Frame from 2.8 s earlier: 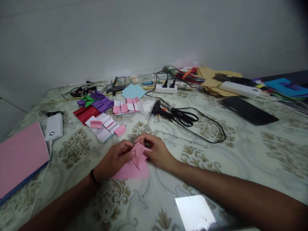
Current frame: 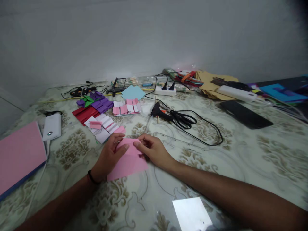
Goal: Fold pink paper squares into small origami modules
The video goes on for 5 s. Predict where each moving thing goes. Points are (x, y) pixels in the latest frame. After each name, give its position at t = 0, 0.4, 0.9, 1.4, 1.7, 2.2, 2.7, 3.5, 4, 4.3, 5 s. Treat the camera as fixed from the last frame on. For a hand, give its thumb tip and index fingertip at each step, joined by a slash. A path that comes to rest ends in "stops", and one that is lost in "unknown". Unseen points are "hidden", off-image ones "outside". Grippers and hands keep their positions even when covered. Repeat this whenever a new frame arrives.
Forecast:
left hand: (128, 144)/(125, 137) (128, 144)/(127, 144) (129, 145)/(130, 147) (128, 144)/(128, 149) (127, 143)/(128, 147) (128, 147)/(130, 150) (130, 148)/(127, 154) (130, 148)/(129, 153) (130, 147)/(129, 153) (130, 146)/(129, 150) (132, 149)/(129, 154)
right hand: (134, 143)/(136, 145) (133, 146)/(138, 147) (133, 147)/(135, 150) (131, 150)/(133, 147) (131, 148)/(133, 146) (133, 146)/(138, 152) (135, 143)/(141, 150) (132, 145)/(138, 155) (134, 143)/(137, 153) (132, 147)/(135, 154) (135, 144)/(137, 150)

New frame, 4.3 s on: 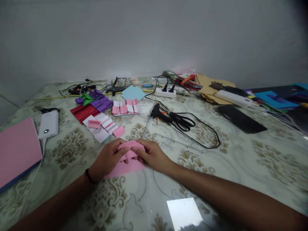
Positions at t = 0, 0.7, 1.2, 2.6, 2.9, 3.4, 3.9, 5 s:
pink origami paper piece: (130, 151) (133, 152) (131, 157) (132, 159) (131, 160) (131, 157) (129, 149) (132, 154)
left hand: (130, 147)/(129, 151) (132, 150)/(128, 155) (131, 151)/(121, 158) (128, 148)/(127, 156) (130, 149)/(126, 157) (128, 147)/(125, 154) (126, 143)/(124, 150) (133, 156)/(130, 161)
right hand: (132, 148)/(135, 154) (135, 145)/(136, 151) (132, 149)/(133, 151) (131, 150)/(133, 152) (132, 148)/(135, 153) (133, 148)/(131, 144) (128, 162)/(125, 157) (131, 154)/(134, 152)

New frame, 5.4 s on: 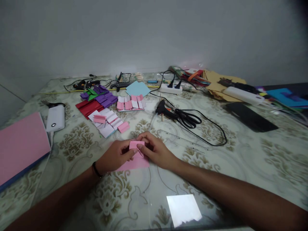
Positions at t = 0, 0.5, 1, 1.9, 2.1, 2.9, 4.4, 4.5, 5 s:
left hand: (137, 149)/(137, 153) (136, 148)/(131, 154) (134, 146)/(127, 152) (134, 145)/(129, 152) (135, 145)/(128, 151) (138, 148)/(133, 153) (130, 150)/(126, 152) stops
right hand: (137, 145)/(137, 142) (137, 145)/(135, 144) (135, 148)/(141, 155) (135, 150)/(137, 155) (135, 149)/(139, 156) (136, 146)/(143, 157) (136, 152)/(146, 157) stops

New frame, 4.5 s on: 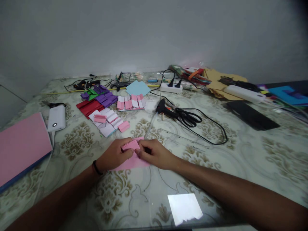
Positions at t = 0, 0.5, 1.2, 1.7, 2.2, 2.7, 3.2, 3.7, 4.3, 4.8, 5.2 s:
left hand: (130, 149)/(127, 152) (130, 150)/(127, 152) (131, 150)/(128, 152) (133, 147)/(132, 151) (134, 147)/(132, 151) (134, 147)/(131, 151) (134, 147)/(133, 150) (134, 147)/(137, 146) (135, 148)/(134, 151) stops
right hand: (136, 151)/(147, 156) (136, 151)/(146, 156) (136, 151)/(145, 155) (137, 148)/(134, 142) (137, 148)/(135, 142) (137, 148)/(137, 145) (138, 148)/(134, 139) (139, 148)/(131, 137) (139, 147)/(136, 142) (137, 148)/(136, 148) (135, 151)/(136, 151)

